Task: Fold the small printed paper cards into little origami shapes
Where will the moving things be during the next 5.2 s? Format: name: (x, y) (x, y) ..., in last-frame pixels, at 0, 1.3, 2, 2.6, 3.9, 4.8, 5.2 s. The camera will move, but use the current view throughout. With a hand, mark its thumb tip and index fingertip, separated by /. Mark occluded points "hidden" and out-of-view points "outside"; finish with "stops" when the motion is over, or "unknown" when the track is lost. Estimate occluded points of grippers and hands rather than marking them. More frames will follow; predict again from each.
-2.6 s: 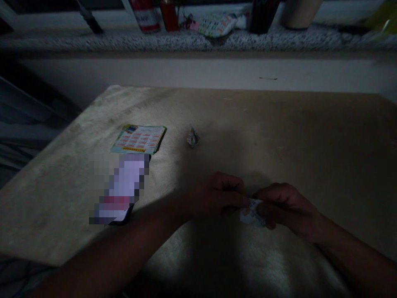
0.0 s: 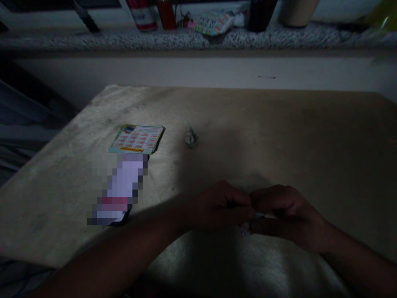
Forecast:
folded printed paper piece: (253, 219) (258, 225) (255, 221) (258, 234) (254, 206) (252, 215) (248, 201)
left hand: (257, 218)/(245, 231) (260, 228)/(252, 233) (256, 224)/(252, 232) (258, 236)/(240, 235) (257, 207)/(240, 219) (254, 208)/(243, 223) (248, 192)/(236, 205)
right hand: (250, 231)/(248, 235) (269, 233)/(264, 251) (257, 224)/(256, 239) (260, 231)/(263, 245) (261, 216)/(258, 228) (253, 210)/(261, 228) (251, 200)/(248, 208)

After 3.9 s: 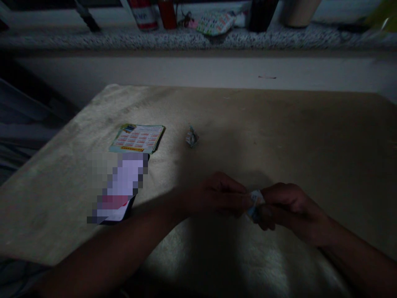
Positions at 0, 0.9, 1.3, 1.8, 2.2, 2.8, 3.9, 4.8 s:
folded printed paper piece: (255, 206) (253, 215) (248, 200) (248, 188) (249, 193) (251, 195) (264, 185) (257, 192)
left hand: (258, 206)/(241, 218) (254, 208)/(244, 223) (248, 191)/(237, 205) (244, 187)/(240, 187) (250, 198)/(247, 195) (248, 193)/(246, 195) (252, 203)/(249, 206) (256, 198)/(250, 204)
right hand: (261, 216)/(258, 228) (254, 210)/(261, 228) (252, 200)/(249, 207) (256, 197)/(252, 191) (255, 198)/(251, 197) (259, 194)/(255, 195) (288, 168)/(285, 168) (265, 183)/(263, 183)

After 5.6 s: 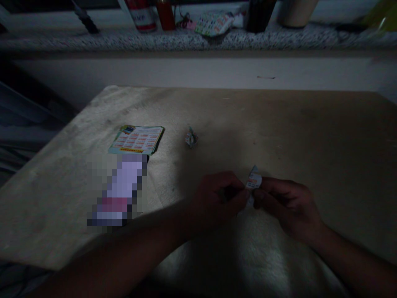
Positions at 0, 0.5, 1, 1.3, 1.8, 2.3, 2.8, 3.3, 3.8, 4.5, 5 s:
folded printed paper piece: (252, 186) (253, 199) (254, 207) (253, 220) (253, 214) (256, 221) (239, 198) (243, 193) (252, 195) (248, 196) (249, 190)
left hand: (250, 196)/(243, 201) (253, 203)/(243, 208) (259, 209)/(255, 219) (261, 220)/(264, 228) (260, 215)/(258, 223) (263, 222)/(256, 228) (247, 195)/(241, 206) (249, 204)/(250, 194) (248, 200)/(248, 198) (250, 199)/(251, 197) (247, 193)/(250, 193)
right hand: (254, 194)/(255, 205) (256, 196)/(261, 212) (258, 197)/(263, 214) (262, 203)/(261, 219) (267, 203)/(263, 220) (270, 199)/(281, 219) (260, 194)/(261, 178) (262, 199)/(257, 195) (260, 203)/(255, 200) (257, 196)/(257, 196) (256, 191)/(257, 192)

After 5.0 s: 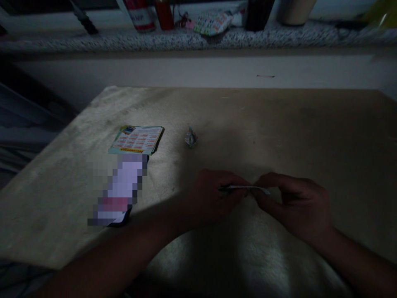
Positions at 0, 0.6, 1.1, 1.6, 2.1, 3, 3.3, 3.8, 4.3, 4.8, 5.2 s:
folded printed paper piece: (248, 189) (248, 186) (246, 188) (243, 183) (245, 182) (248, 183) (252, 181) (249, 181) (252, 182) (248, 184) (246, 184)
left hand: (247, 193)/(250, 192) (248, 192)/(252, 191) (248, 187)/(251, 189) (248, 187)/(246, 185) (243, 183)/(246, 185) (244, 195)/(245, 180) (245, 193)/(246, 180) (245, 194)/(249, 190) (245, 196)/(243, 187) (241, 190)/(240, 193) (241, 193)/(240, 188)
right hand: (255, 190)/(256, 191) (255, 190)/(255, 190) (257, 190)/(256, 191) (256, 186)/(255, 187) (257, 184)/(256, 185) (256, 185)/(256, 181) (254, 190)/(254, 174) (253, 191)/(250, 173) (251, 189)/(246, 174) (248, 190)/(242, 168) (251, 190)/(246, 169)

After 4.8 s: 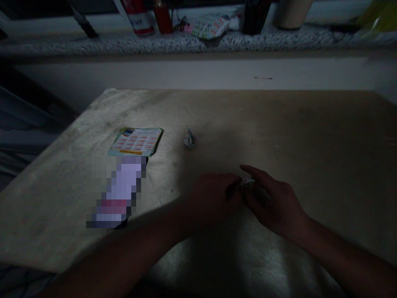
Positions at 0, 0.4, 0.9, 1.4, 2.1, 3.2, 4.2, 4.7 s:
folded printed paper piece: (247, 185) (245, 185) (247, 193) (242, 183) (242, 184) (209, 139) (188, 141) (188, 141)
left hand: (239, 191)/(239, 194) (240, 194)/(239, 189) (248, 208)/(257, 196) (241, 187)/(249, 187) (246, 193)/(250, 190) (192, 138)/(193, 138) (183, 151)/(187, 150) (182, 157)/(188, 152)
right hand: (247, 191)/(241, 169) (249, 190)/(244, 170) (248, 192)/(262, 181) (247, 195)/(244, 183) (248, 194)/(244, 188) (208, 145)/(208, 143) (191, 144)/(190, 144) (190, 144)/(191, 147)

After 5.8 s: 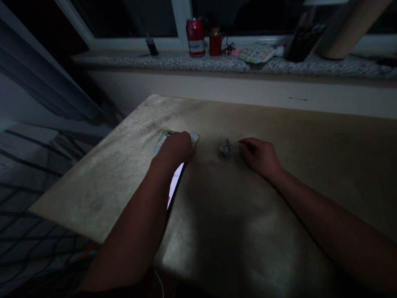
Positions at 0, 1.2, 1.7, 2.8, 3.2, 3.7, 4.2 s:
green-edged printed calendar card: (180, 141) (210, 140) (288, 173) (295, 180) (288, 179) (294, 187) (288, 196)
left hand: (191, 151)/(189, 147) (210, 148)/(209, 152) (283, 188)/(280, 190) (301, 198)/(283, 199) (299, 198)/(292, 188) (296, 197)/(274, 190) (287, 186)/(279, 185)
right hand: (241, 148)/(238, 145) (261, 177)/(255, 171) (287, 188)/(280, 183) (302, 192)/(287, 174) (302, 193)/(289, 171) (299, 194)/(290, 181) (297, 203)/(290, 187)

